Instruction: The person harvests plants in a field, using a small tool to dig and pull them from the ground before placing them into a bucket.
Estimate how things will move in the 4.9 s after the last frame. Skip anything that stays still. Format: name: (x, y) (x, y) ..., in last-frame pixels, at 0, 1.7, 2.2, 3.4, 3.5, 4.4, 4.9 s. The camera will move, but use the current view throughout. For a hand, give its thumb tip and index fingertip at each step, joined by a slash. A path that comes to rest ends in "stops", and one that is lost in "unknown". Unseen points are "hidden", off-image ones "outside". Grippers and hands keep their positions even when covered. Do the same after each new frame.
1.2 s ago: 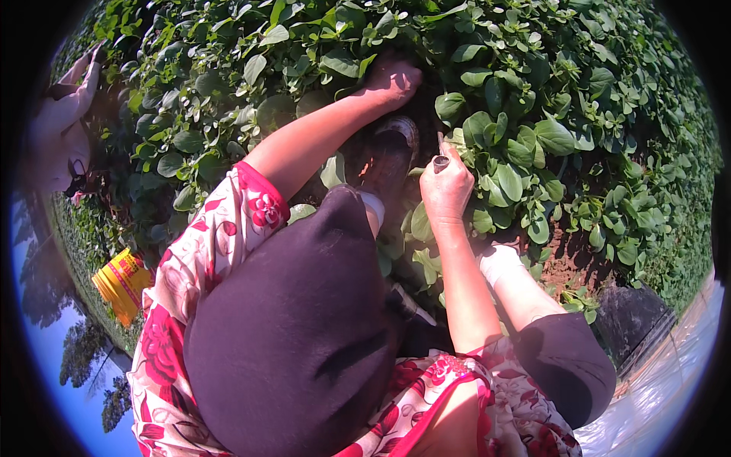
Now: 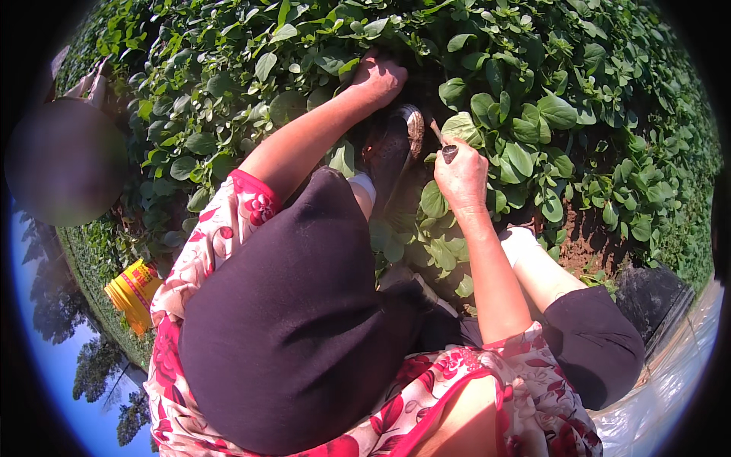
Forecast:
small metal weeding tool: (442, 141) (459, 136) (455, 109) (430, 91) (435, 93) (433, 109) (432, 128)
bunch of leafy weeds with roots: hidden (360, 47) (396, 54) (389, 39) (381, 42) (380, 50) (384, 52)
left hand: (388, 80)/(386, 76) (390, 88)/(389, 87) (400, 102)/(396, 100) (381, 63)/(380, 63) (375, 57)/(375, 58) (368, 72)/(368, 69) (372, 72)/(370, 70)
right hand: (444, 152)/(445, 140) (461, 137)/(463, 127) (453, 109)/(455, 100) (430, 102)/(432, 95) (438, 105)/(441, 101) (437, 115)/(435, 111) (433, 130)/(431, 124)

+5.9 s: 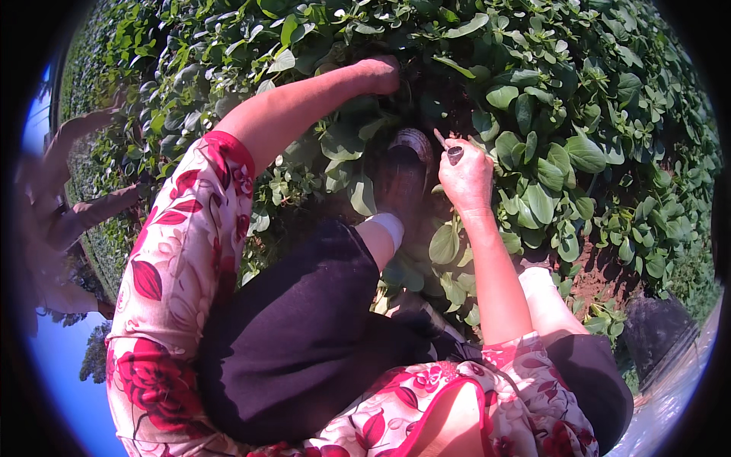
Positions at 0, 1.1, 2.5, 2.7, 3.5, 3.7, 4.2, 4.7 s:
small metal weeding tool: (447, 146) (452, 144) (468, 115) (457, 107) (475, 86) (477, 86) (514, 122) (496, 112)
bunch of leafy weeds with roots: (400, 64) (394, 37) (413, 34) (419, 28) (437, 21) (435, 22) hidden hidden
left hand: (397, 92)/(393, 81) (391, 56)/(386, 58) (439, 69)/(434, 66) (435, 69)/(429, 70) (450, 51)/(450, 49) (443, 52)/(439, 53) (482, 72)/(496, 68) (487, 59)/(490, 48)
right hand: (446, 152)/(445, 143) (449, 146)/(448, 135) (474, 121)/(471, 118) (464, 108)/(464, 106) (470, 92)/(472, 97) (477, 92)/(479, 91) (509, 126)/(510, 119) (493, 114)/(494, 121)

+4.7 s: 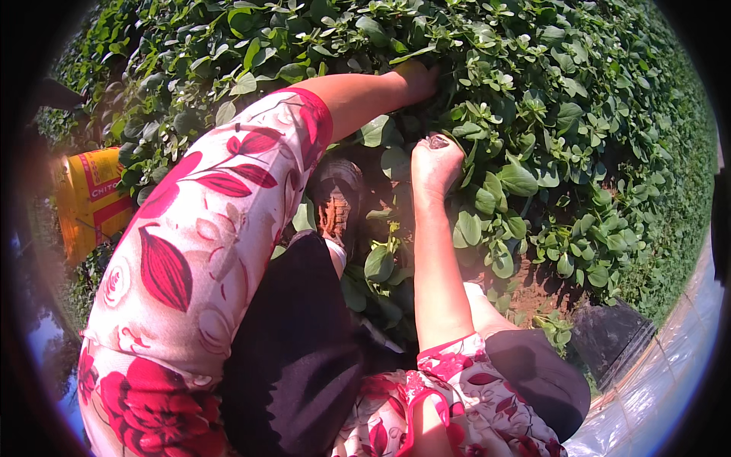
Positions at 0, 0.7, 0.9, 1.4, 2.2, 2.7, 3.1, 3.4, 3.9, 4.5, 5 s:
small metal weeding tool: (435, 141) (436, 113) (437, 118) (415, 120) (425, 121) (435, 102) (440, 125) (459, 127) (496, 142) (513, 179) (528, 160)
bunch of leafy weeds with roots: hidden (433, 59) (426, 58) (433, 56) (448, 55) (439, 54) (432, 66) (417, 71) (407, 71) (443, 93) (456, 113)
left hand: (434, 89)/(438, 79) (415, 77)/(412, 75) (411, 77)/(408, 75) (418, 75)/(414, 75) (451, 69)/(441, 60) (421, 67)/(421, 64) (418, 72)/(416, 63) (400, 78)/(402, 76) (401, 68)/(403, 65) (442, 102)/(447, 88) (449, 107)/(459, 114)
right hand: (432, 143)/(432, 149) (434, 120)/(431, 121) (438, 127)/(436, 126) (413, 125)/(417, 116) (418, 120)/(421, 112) (426, 107)/(427, 114) (433, 130)/(435, 133) (461, 148)/(465, 142) (515, 166)/(510, 156) (525, 190)/(518, 180) (538, 172)/(534, 165)

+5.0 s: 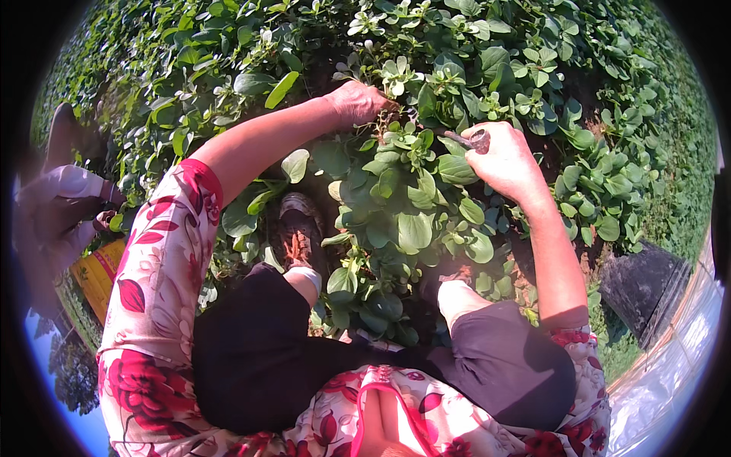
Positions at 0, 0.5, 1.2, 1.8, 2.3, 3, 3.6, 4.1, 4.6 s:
small metal weeding tool: (459, 138) (454, 137) (422, 133) (462, 148) (437, 137) (449, 133) (424, 129) (419, 111) (416, 125)
bunch of leafy weeds with roots: (386, 112) (388, 107) (382, 103) (374, 79) (394, 71) (393, 69) (394, 74) (387, 76) (341, 69)
left hand: (374, 109)/(390, 110) (382, 100)/(387, 94) (370, 94)/(375, 91) (366, 101)/(372, 95) (384, 75)/(393, 59) (389, 80)/(407, 73) (386, 83)/(388, 67) (375, 73)/(375, 69) (324, 85)/(343, 71)
right hand: (473, 148)/(470, 139) (473, 151)/(469, 150) (433, 160)/(433, 149) (471, 162)/(468, 148) (436, 142)/(435, 133) (443, 135)/(445, 126) (429, 132)/(429, 116) (426, 114)/(424, 103) (429, 142)/(424, 129)

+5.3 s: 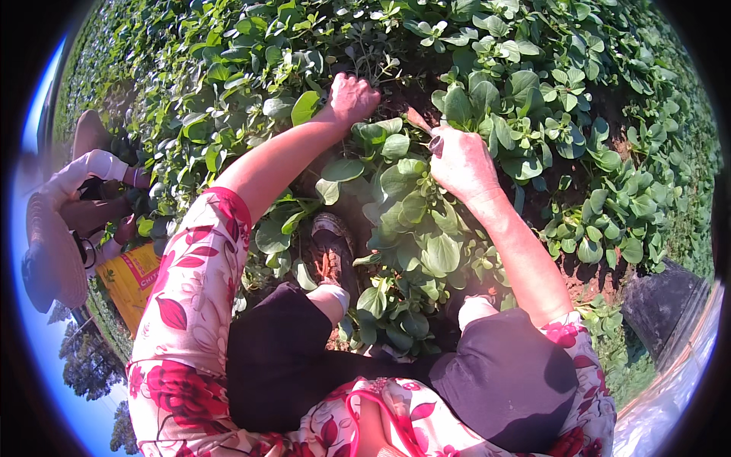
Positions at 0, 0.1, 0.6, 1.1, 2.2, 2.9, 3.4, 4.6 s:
small metal weeding tool: (429, 131) (431, 144) (429, 148) (472, 138) (459, 113) (441, 88) (448, 86) (434, 64)
bunch of leafy weeds with roots: (375, 78) (371, 75) (364, 74) (396, 80) (412, 63) (406, 62) (396, 63) (402, 48)
left hand: (368, 102)/(367, 103) (365, 104)/(363, 103) (353, 102)/(356, 98) (376, 85)/(379, 80) (400, 86)/(406, 76) (394, 73)/(396, 70) (389, 72)/(396, 67) (384, 56)/(389, 53)
right hand: (438, 147)/(435, 142) (439, 153)/(434, 148) (432, 159)/(429, 151) (467, 143)/(469, 129) (457, 120)/(457, 108) (436, 98)/(437, 91) (442, 92)/(444, 83) (438, 70)/(442, 67)

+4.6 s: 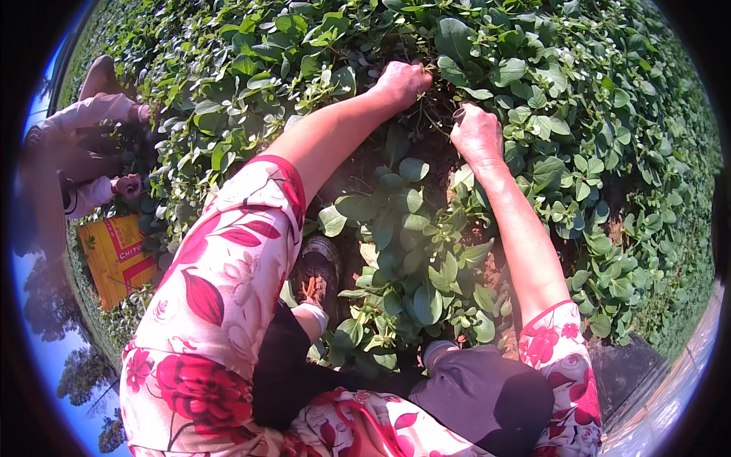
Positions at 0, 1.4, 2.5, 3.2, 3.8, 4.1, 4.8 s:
small metal weeding tool: (458, 114) (480, 96) (456, 102) (448, 98) (463, 87) (451, 96) (446, 114)
bunch of leafy weeds with roots: (429, 87) (448, 69) (415, 62) (416, 68) (432, 63) (425, 67) (415, 76)
left hand: (410, 90)/(415, 88) (448, 61)/(450, 56) (400, 57)/(400, 48) (409, 67)/(408, 61) (419, 68)/(420, 67) (408, 74)/(413, 68) (407, 89)/(417, 81)
right hand: (461, 121)/(465, 118) (475, 98)/(476, 101) (457, 107)/(465, 110) (453, 108)/(458, 110) (456, 87)/(458, 93) (452, 99)/(450, 91) (453, 119)/(449, 103)

